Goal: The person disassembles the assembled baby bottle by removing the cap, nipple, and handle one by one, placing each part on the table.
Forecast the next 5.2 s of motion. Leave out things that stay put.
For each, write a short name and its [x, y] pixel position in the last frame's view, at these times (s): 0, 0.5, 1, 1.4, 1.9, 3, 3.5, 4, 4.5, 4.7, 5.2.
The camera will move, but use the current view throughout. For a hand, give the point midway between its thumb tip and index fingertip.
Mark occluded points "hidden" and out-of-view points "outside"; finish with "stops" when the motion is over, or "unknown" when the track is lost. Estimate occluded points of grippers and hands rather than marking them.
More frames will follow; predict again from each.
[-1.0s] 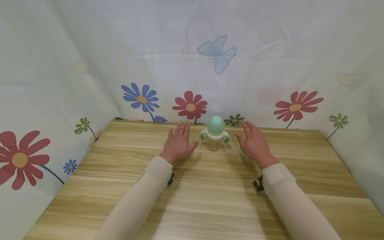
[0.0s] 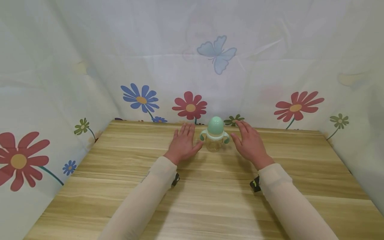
right hand: [229, 127] [227, 127] [225, 127] [223, 126] [220, 125] [214, 123] [211, 122] [210, 122] stops

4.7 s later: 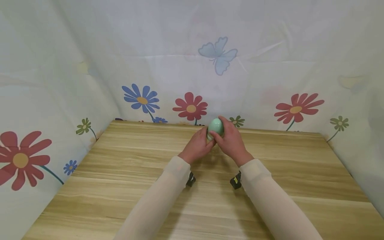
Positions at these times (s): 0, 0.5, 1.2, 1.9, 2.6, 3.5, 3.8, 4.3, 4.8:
baby bottle with handles and nipple: [212, 141] [210, 141] [208, 142] [208, 143] [208, 144] stops
mint green bottle cap: [215, 127] [214, 128] [212, 130] [212, 130] [212, 132] [212, 134] stops
left hand: [210, 133] [211, 133] [210, 135] [211, 137] [211, 137] [211, 139] stops
right hand: [211, 124] [209, 125] [206, 128] [207, 129] [204, 129] [204, 132] [204, 132] stops

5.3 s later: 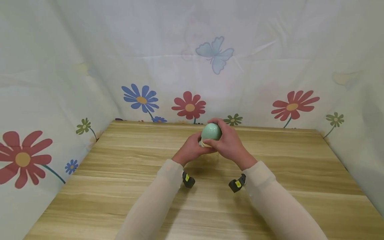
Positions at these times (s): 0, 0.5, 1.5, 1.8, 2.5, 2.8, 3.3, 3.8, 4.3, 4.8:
baby bottle with handles and nipple: [205, 145] [205, 145] [205, 144] [205, 144] [203, 144] [202, 143] [199, 142] stops
mint green bottle cap: [211, 132] [211, 133] [212, 131] [213, 131] [215, 130] [217, 131] [219, 132] [220, 134] [220, 136] [220, 138]
left hand: [212, 141] [211, 141] [209, 143] [208, 143] [204, 142] [203, 141] [200, 140] [198, 139] stops
right hand: [202, 131] [203, 132] [204, 130] [205, 128] [208, 127] [209, 126] [211, 127] [211, 130] [212, 132] [212, 133]

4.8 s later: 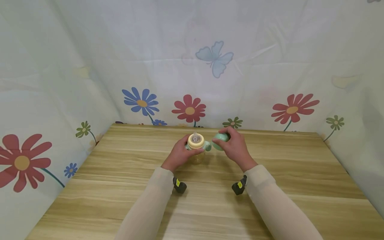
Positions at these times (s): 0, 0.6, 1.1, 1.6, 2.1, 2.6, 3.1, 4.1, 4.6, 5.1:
mint green bottle cap: [220, 141] [222, 141] [223, 142] [222, 143] [222, 145] [222, 146] [223, 148] stops

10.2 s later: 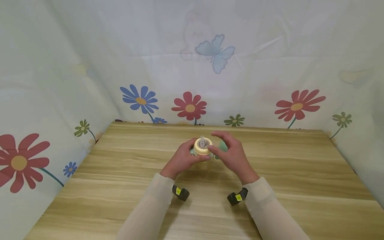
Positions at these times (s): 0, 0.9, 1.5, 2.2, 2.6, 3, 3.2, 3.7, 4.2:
left hand: [205, 148] [207, 149] [207, 149] [207, 150] [207, 151] stops
right hand: [205, 140] [199, 144] [198, 146] stops

